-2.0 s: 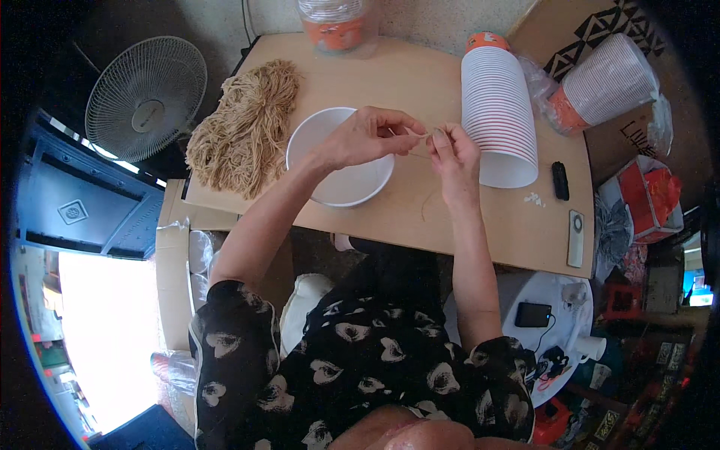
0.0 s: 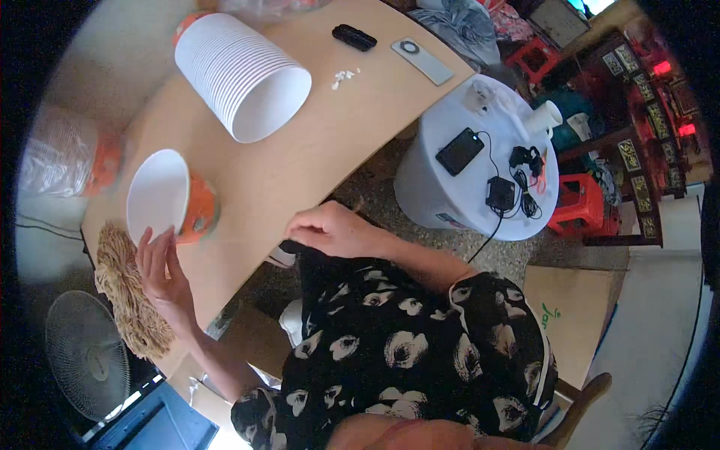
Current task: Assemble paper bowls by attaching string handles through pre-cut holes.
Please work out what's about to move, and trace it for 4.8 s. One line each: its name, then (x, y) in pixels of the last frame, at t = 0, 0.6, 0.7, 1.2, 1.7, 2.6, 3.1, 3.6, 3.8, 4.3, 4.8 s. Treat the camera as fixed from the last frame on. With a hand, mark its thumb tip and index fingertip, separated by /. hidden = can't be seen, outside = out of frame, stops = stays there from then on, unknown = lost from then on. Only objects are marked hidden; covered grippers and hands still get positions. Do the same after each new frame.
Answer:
orange paper bowl: (169, 199) (169, 199) (169, 199) (169, 199) (169, 199) (169, 199) (169, 199) (169, 199) (169, 199) (185, 227) (179, 244)
piece of tan string: hidden hidden (239, 315) (264, 291) (199, 314) (189, 325) (202, 317) (218, 324) (207, 329) (183, 339) (185, 330)
left hand: (166, 246)/(166, 231) (173, 304)/(164, 292) (225, 337)/(209, 319) (193, 287)/(168, 278) (151, 304)/(150, 291) (188, 336)/(183, 328) (205, 333)/(202, 330) (220, 332)/(218, 327) (196, 348)/(196, 344) (184, 347)/(185, 342) (185, 341)/(188, 336)
right hand: (293, 237)/(289, 234) (261, 298)/(258, 297) (254, 319)/(251, 316) (273, 296)/(270, 290) (245, 322)/(244, 324) (191, 319)/(193, 318) (203, 307)/(208, 307) (216, 318)/(219, 315) (177, 272)/(165, 269) (182, 327)/(178, 324) (184, 333)/(179, 329)

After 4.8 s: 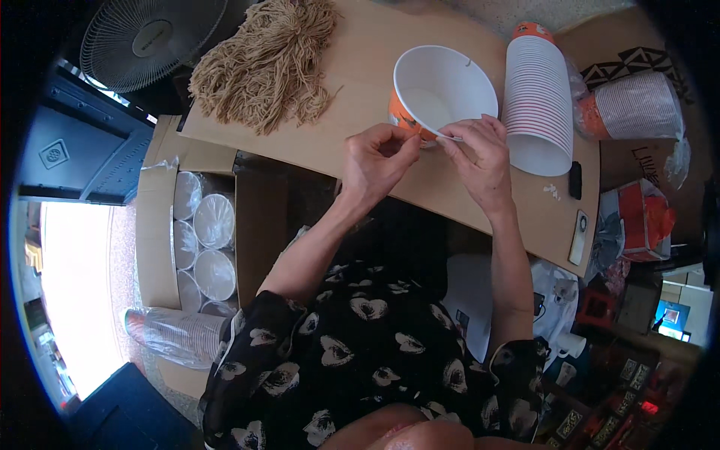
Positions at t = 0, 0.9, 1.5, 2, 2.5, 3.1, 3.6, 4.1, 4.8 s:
orange paper bowl: (441, 94) (445, 92) (460, 90) (468, 97) stops
piece of tan string: (433, 137) (428, 118) (424, 104) (503, 79) (504, 88) (490, 78) (485, 74) (480, 79) (474, 83)
left hand: (414, 138)/(412, 139) (429, 133)/(426, 132) (390, 73)/(393, 65) (503, 55)/(501, 60) (504, 75)/(506, 88) (478, 75)/(477, 92) (477, 85)/(481, 71) (469, 84)/(469, 76) (466, 75)/(464, 75)
right hand: (443, 140)/(447, 132) (446, 121)/(437, 114) (463, 114)/(464, 111) (518, 97)/(523, 90) (517, 90)/(514, 94) (513, 71)/(507, 73) (494, 70)/(486, 72) (488, 73)/(479, 75) (472, 101)/(489, 91)

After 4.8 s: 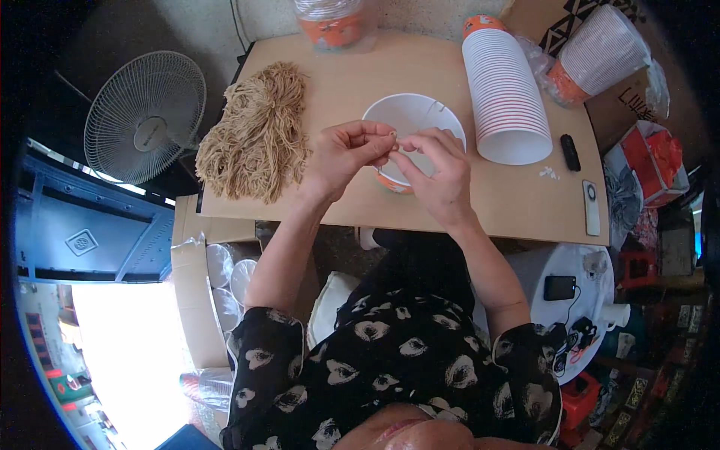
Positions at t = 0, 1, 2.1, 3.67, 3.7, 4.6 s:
piece of tan string: (397, 142) (393, 150) (394, 152) (402, 153) (402, 153) (425, 157)
left hand: (389, 138)/(391, 135) (385, 152)/(386, 148) (386, 156)/(389, 154) (394, 161)/(396, 152) (394, 161)/(396, 151) (406, 169)/(402, 168)
right hand: (399, 157)/(408, 145) (397, 158)/(401, 154) (403, 157)/(400, 149) (406, 154)/(405, 151) (407, 152)/(406, 150) (446, 149)/(447, 148)

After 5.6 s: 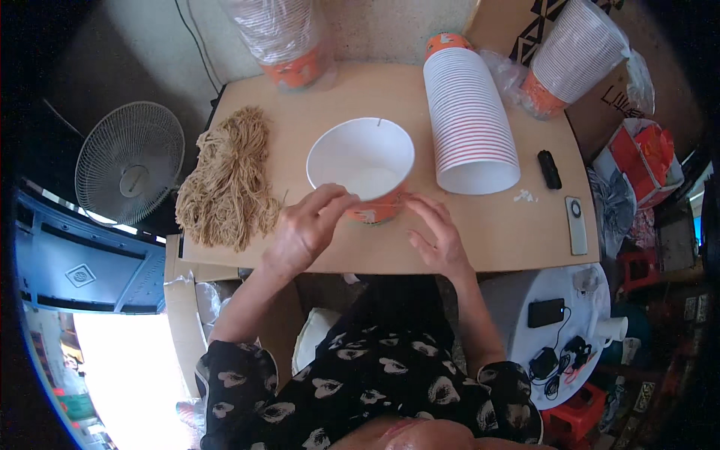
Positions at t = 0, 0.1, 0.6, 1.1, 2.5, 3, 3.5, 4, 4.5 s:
orange paper bowl: (362, 168) (371, 148) (381, 65) (372, 72) stops
orange paper bowl: hidden hidden hidden hidden (504, 189) (494, 229) (389, 265) (371, 254) (361, 258)
left hand: (333, 212)/(349, 199) (340, 166)/(350, 156) (370, 79)/(372, 82) (435, 70)/(418, 47) (492, 191)/(490, 189) (472, 231)/(470, 215) (325, 251)/(337, 261) (301, 260)/(298, 237) (319, 270)/(325, 261)
right hand: (409, 236)/(408, 208) (415, 225)/(417, 190) (469, 231)/(467, 220) (485, 227)/(486, 222) (519, 215)/(531, 202) (509, 266)/(529, 235) (388, 319)/(428, 248) (368, 286)/(392, 235) (359, 289)/(388, 230)

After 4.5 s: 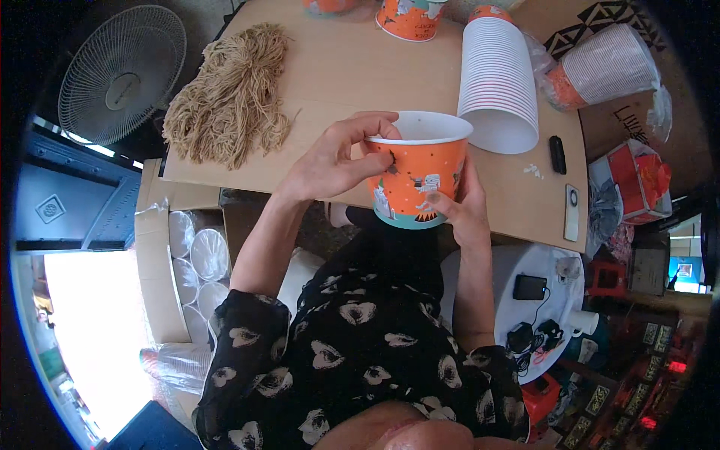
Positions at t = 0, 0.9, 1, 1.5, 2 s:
orange paper bowl: (415, 166) (423, 160) (421, 156) (409, 106) (411, 106)
left hand: (385, 162)/(394, 151) (404, 161)/(408, 151) (403, 167)/(410, 149) (393, 151)/(368, 83) (264, 129)/(269, 116)
right hand: (427, 194)/(452, 142) (434, 190)/(461, 136) (429, 189)/(462, 135) (392, 161)/(438, 126) (423, 213)/(431, 194)

